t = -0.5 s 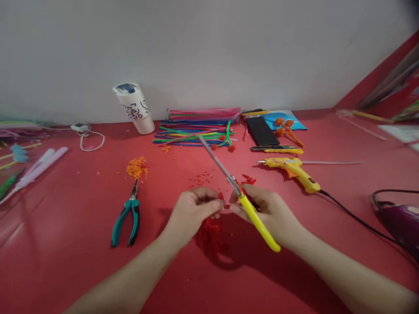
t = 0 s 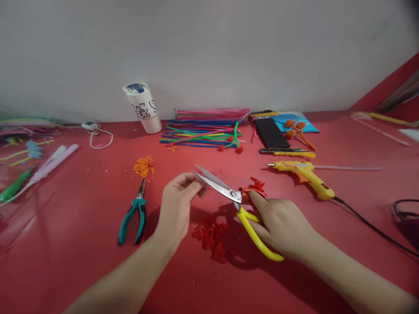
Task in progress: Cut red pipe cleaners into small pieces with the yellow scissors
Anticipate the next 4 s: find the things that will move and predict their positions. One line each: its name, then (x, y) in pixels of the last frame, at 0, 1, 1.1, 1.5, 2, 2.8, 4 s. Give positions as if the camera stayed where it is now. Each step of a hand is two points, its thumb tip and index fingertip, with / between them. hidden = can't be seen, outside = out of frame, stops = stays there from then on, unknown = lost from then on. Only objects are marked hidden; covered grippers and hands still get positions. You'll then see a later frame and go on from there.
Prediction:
yellow-handled scissors: (239, 203) (238, 204) (238, 204) (243, 197) (256, 191) (239, 204) (239, 205)
small red pipe cleaner piece: (202, 181) (201, 180) (200, 180) (211, 179) (241, 211) (201, 179) (201, 179)
left hand: (203, 181)/(204, 182) (202, 179)/(204, 180) (202, 179)/(203, 180) (214, 185)/(214, 187) (246, 217)/(243, 217) (203, 180)/(205, 180) (202, 178)/(204, 179)

